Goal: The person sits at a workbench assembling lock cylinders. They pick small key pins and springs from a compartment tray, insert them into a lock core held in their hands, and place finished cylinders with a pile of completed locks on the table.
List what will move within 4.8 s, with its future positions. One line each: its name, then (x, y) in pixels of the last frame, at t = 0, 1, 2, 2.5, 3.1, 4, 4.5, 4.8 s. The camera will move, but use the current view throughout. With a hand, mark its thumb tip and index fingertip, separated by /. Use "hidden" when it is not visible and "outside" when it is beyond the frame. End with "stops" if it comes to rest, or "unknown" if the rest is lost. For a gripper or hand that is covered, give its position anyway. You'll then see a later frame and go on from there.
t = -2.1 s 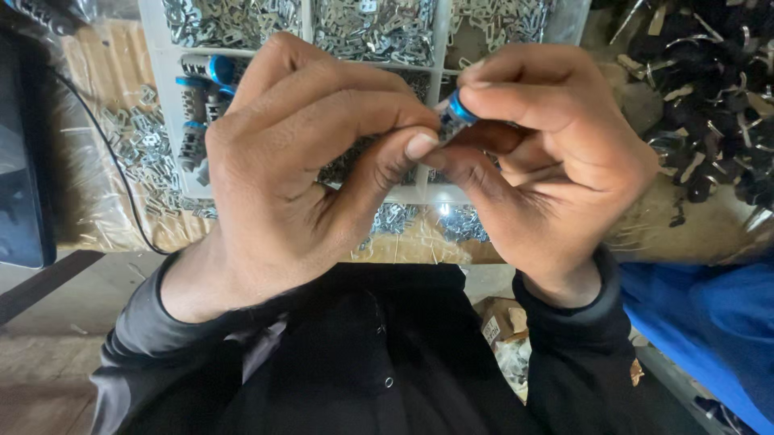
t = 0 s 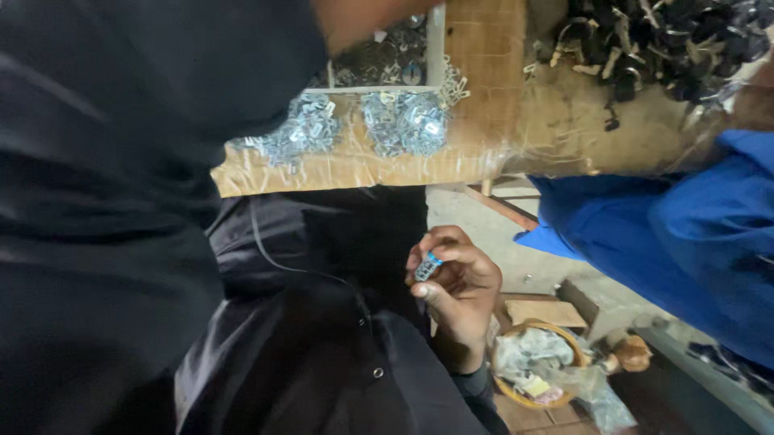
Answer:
grey lock core with blue cap: (427, 267) (524, 146) (305, 251) (290, 254) (334, 273) (336, 238) (249, 260) (254, 261)
black-headed keys on a ring: hidden (465, 158) (445, 161) stops
left hand: (349, 102)/(356, 64) (418, 184)/(434, 160) (209, 201)/(185, 162) (208, 214)/(196, 188) (310, 284)/(306, 259) (325, 239)/(313, 225) (232, 256)/(221, 214) (213, 198)/(174, 149)
right hand: (414, 281)/(438, 248) (517, 174)/(576, 139) (306, 273)/(307, 225) (285, 275)/(290, 228) (332, 291)/(327, 256) (341, 267)/(346, 231) (265, 295)/(261, 256) (256, 282)/(253, 237)

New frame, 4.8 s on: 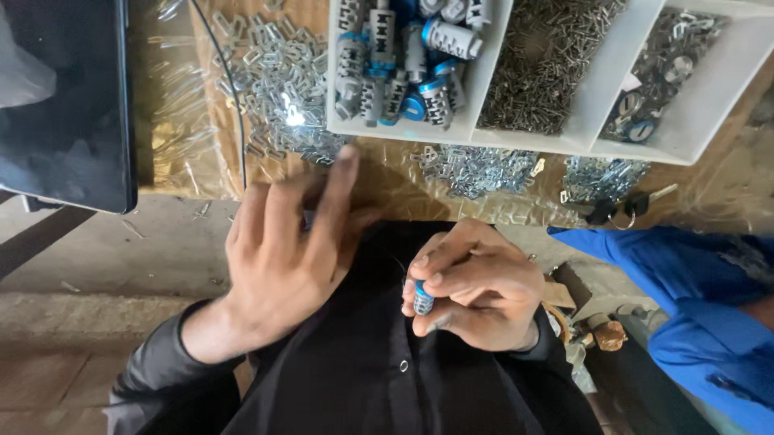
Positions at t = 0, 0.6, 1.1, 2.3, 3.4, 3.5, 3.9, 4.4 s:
grey lock core with blue cap: (423, 297) (426, 289) (499, 278) (483, 274) (515, 292) (507, 282) (475, 271) (501, 275)
left hand: (359, 210)/(347, 163) (353, 212)/(355, 171) (446, 274)/(462, 271) (393, 221)/(400, 211) (379, 173)/(404, 142) (371, 177)/(383, 139) (339, 273)/(341, 267) (487, 271)/(504, 272)
right hand: (419, 316)/(429, 276) (425, 322)/(429, 279) (486, 298)/(505, 266) (477, 297)/(490, 255) (501, 310)/(531, 271) (491, 304)/(518, 265) (466, 296)/(481, 245) (488, 297)/(499, 256)

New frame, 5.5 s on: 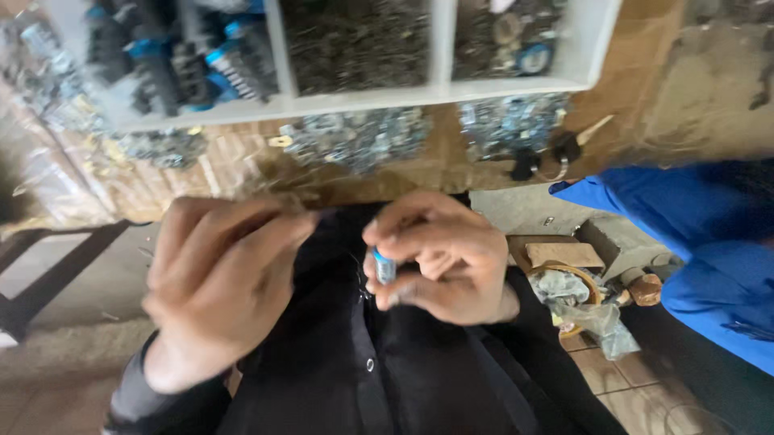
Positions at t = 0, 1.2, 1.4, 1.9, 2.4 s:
grey lock core with blue cap: (385, 266) (493, 266) (482, 262) (447, 255) (426, 295)
left hand: (298, 231)/(303, 219) (425, 197)/(450, 174) (421, 195)/(448, 185) (387, 271)/(400, 262) (435, 308)/(451, 264)
right hand: (388, 295)/(392, 243) (488, 298)/(500, 250) (478, 289)/(492, 243) (441, 286)/(458, 235) (445, 320)/(449, 279)

